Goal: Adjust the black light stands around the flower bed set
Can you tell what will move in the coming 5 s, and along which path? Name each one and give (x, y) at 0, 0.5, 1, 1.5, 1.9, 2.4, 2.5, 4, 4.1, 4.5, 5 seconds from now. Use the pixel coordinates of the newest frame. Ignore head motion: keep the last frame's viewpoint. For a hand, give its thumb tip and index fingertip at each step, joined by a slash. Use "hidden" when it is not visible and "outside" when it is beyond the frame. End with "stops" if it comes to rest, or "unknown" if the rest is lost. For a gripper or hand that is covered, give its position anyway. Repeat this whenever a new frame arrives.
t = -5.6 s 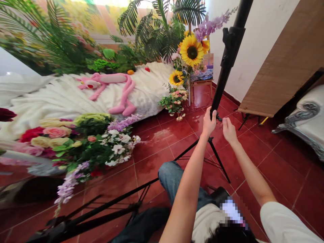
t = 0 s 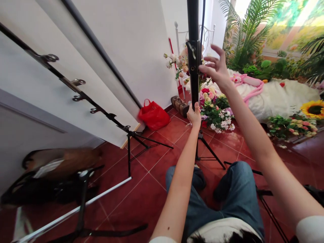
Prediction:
black light stand with round lamp head: (195, 95) (195, 98) (194, 101) (194, 98) (195, 100) stops

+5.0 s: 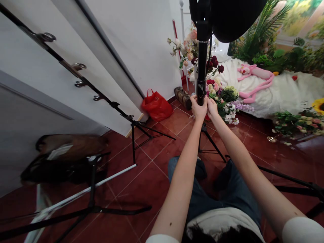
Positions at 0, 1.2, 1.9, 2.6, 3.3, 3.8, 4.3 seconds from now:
black light stand with round lamp head: (201, 89) (253, 142) stops
black light stand with rectangular lamp head: (306, 188) (306, 188) hidden outside hidden outside outside
left hand: (206, 97)/(198, 96) (248, 136)/(244, 132) outside outside outside outside outside
right hand: (205, 94)/(208, 102) outside outside outside outside outside outside

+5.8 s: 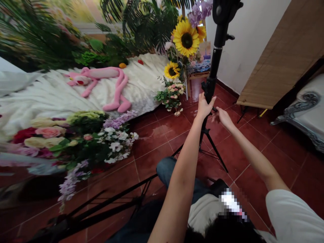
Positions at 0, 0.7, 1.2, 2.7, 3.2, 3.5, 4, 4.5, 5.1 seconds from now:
black light stand with rectangular lamp head: (209, 93) (209, 92) (210, 97) (160, 186) stops
left hand: (216, 96)/(210, 95) (216, 96)/(211, 95) (200, 121)/(199, 115) outside outside outside outside outside outside

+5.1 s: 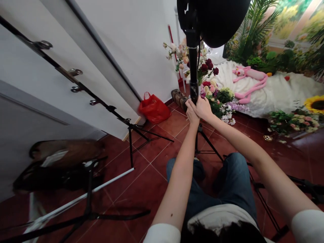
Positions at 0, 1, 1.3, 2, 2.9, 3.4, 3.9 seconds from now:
right hand: (187, 99)/(193, 99) (194, 80)/(194, 82) (203, 99)/(199, 103) (198, 100)/(202, 103) (203, 97)/(192, 105) (200, 94)/(195, 101) (197, 96)/(195, 103)

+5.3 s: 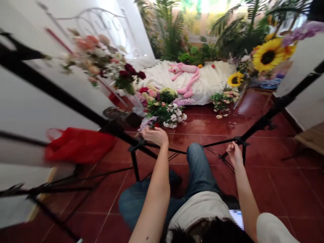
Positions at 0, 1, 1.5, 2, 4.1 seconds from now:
black light stand with rectangular lamp head: (268, 116) (277, 109) (278, 110) (279, 109) (283, 104)
left hand: (156, 128)/(149, 125) (273, 119)/(270, 116) (274, 119)/(270, 117) (275, 120)/(271, 117) (271, 115)/(270, 113)
right hand: (232, 141)/(233, 148) (278, 123)/(282, 127) (279, 124)/(281, 128) (271, 124)/(270, 129) (290, 85)/(304, 77)

